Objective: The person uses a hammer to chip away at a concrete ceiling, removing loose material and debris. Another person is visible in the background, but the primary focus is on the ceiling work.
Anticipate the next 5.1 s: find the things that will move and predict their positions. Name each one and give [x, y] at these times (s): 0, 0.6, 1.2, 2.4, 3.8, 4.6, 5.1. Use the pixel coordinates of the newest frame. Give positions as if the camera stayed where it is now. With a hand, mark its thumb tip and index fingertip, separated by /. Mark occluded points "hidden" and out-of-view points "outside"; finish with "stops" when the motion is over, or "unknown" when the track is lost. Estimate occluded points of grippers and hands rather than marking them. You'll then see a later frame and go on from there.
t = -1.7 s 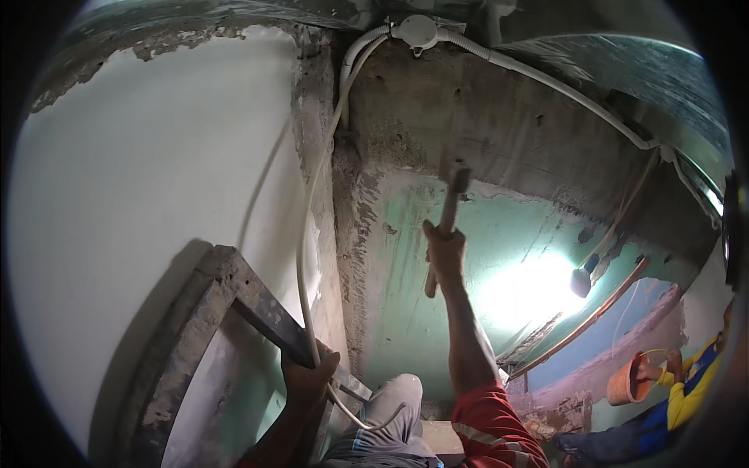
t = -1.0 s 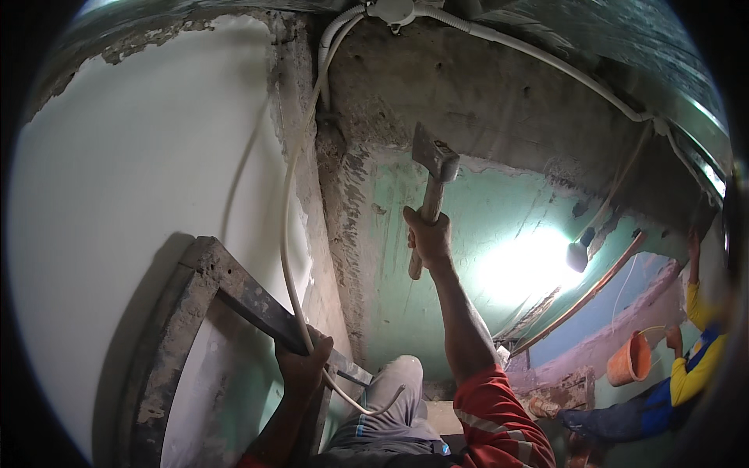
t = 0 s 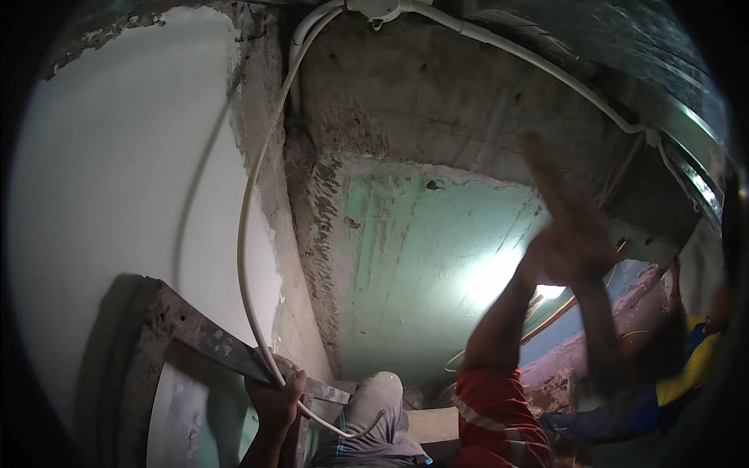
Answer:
wooden-handled hatchet hammer: [594, 304] [578, 258] [510, 188] [423, 409] [596, 240] [557, 229] [474, 315]
left hand: [304, 376]/[275, 349] [299, 369]/[278, 354] [296, 367]/[272, 353] [300, 371]/[268, 343] [291, 375]/[260, 353] [294, 379]/[259, 355] [280, 370]/[260, 353]
right hand: [575, 223]/[566, 211] [539, 182]/[535, 185] [471, 173]/[479, 174] [411, 413]/[412, 405] [649, 292]/[632, 278] [561, 198]/[559, 201] [458, 301]/[456, 309]

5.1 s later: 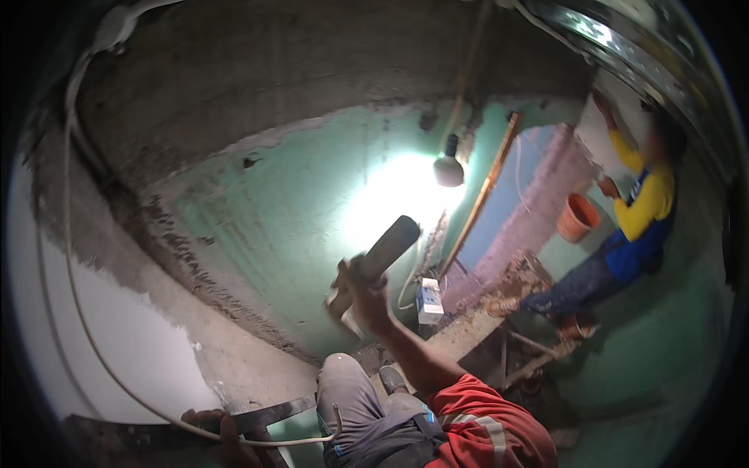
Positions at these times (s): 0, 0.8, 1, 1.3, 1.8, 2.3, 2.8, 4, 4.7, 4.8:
wooden-handled hatchet hammer: [369, 269] [384, 379] [389, 387] [391, 407] [389, 412] [327, 310] [375, 249] [230, 190] [249, 181] [218, 172]
left hand: [224, 418]/[202, 413] [224, 417]/[200, 412] [224, 417]/[204, 412] [223, 418]/[202, 411] [221, 418]/[208, 411] [221, 420]/[191, 410] [234, 414]/[199, 405] [236, 410]/[203, 402] stops
right hand: [342, 264]/[346, 273] [381, 375]/[373, 374] [390, 398]/[377, 383] [398, 410]/[383, 402] [397, 425]/[394, 422] [330, 356]/[330, 337] [310, 268]/[312, 265] [218, 211]/[234, 219] [202, 189]/[215, 201] [204, 190]/[217, 200]

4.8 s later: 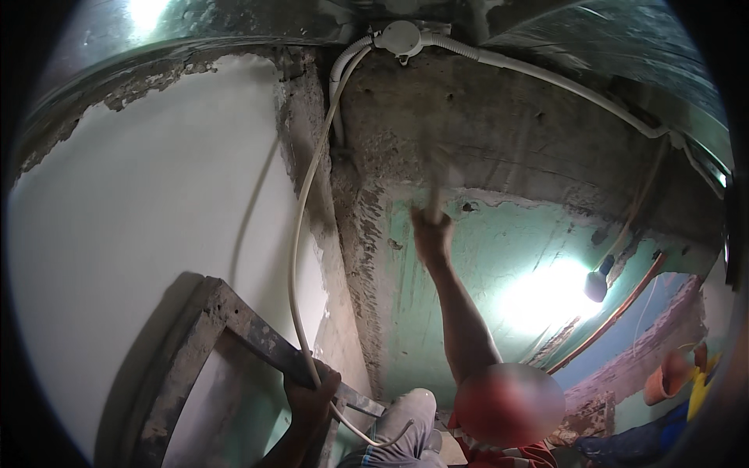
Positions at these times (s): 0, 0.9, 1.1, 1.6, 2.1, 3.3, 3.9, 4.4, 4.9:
wooden-handled hatchet hammer: [434, 201] [431, 191] [410, 213] [460, 207] [450, 190] [412, 191] [412, 173] [409, 171] [399, 152]
right hand: [417, 208]/[423, 221] [393, 193]/[402, 195] [396, 228]/[404, 231] [420, 189]/[426, 195] [416, 178]/[416, 183] [397, 191]/[406, 199] [385, 176]/[392, 176] [390, 175]/[394, 175] [386, 165]/[393, 161]

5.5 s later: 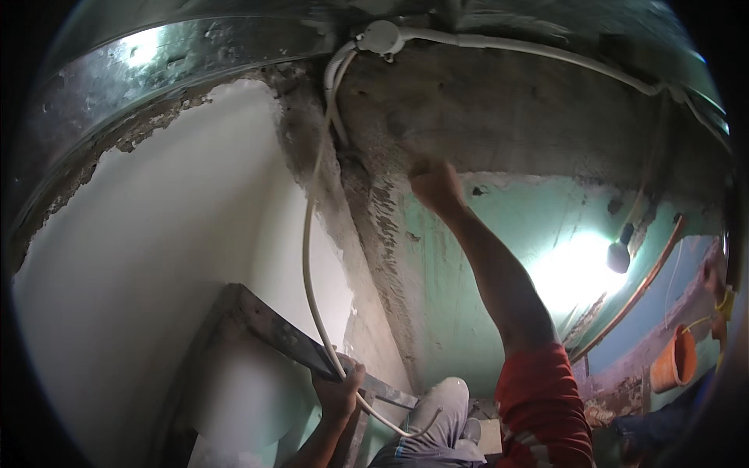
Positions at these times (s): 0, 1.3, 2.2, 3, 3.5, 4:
wooden-handled hatchet hammer: [424, 164] [453, 216] [453, 244] [458, 233] [454, 226] [439, 227]
right hand: [411, 168]/[416, 169] [444, 221]/[453, 220] [436, 265]/[445, 267] [446, 241]/[454, 247] [445, 235]/[453, 244] [438, 239]/[446, 244]

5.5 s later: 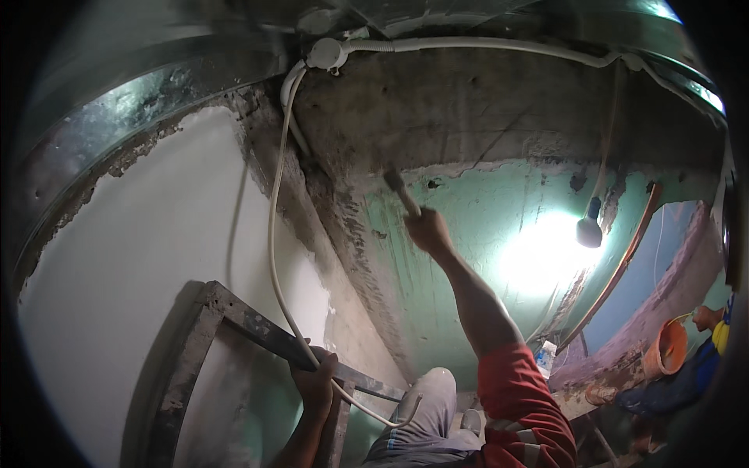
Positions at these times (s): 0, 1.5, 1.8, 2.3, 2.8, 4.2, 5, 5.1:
wooden-handled hatchet hammer: [411, 206] [446, 192] [418, 219] [436, 211] [436, 203] [446, 217] [545, 242] [481, 210]
right hand: [405, 216]/[413, 224] [406, 195]/[410, 200] [415, 236]/[422, 241] [435, 219]/[439, 218] [426, 212]/[431, 219] [438, 229]/[446, 232] [471, 197]/[475, 198] [449, 209]/[452, 211]

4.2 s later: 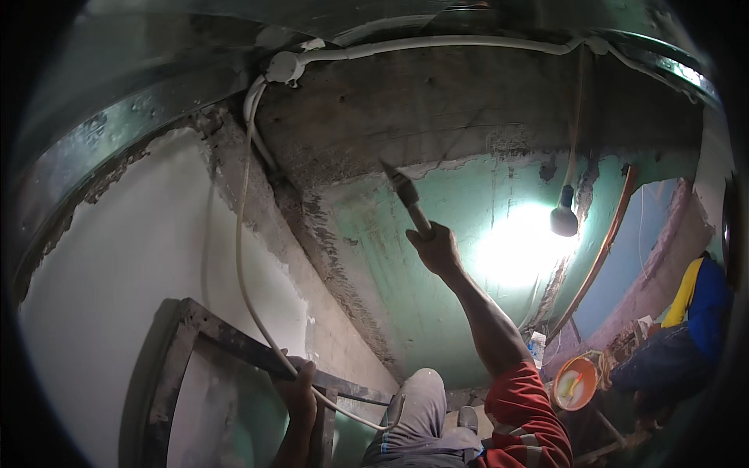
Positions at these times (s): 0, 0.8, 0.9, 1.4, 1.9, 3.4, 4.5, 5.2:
wooden-handled hatchet hammer: [418, 218] [517, 236] [452, 208] [454, 214] [437, 201] [381, 214] [366, 251] [407, 347]
right hand: [410, 230]/[419, 232] [437, 196]/[441, 197] [419, 210]/[422, 211] [406, 201]/[414, 212] [407, 205]/[409, 210] [384, 223]/[389, 228] [375, 253]/[379, 253] [408, 354]/[414, 351]

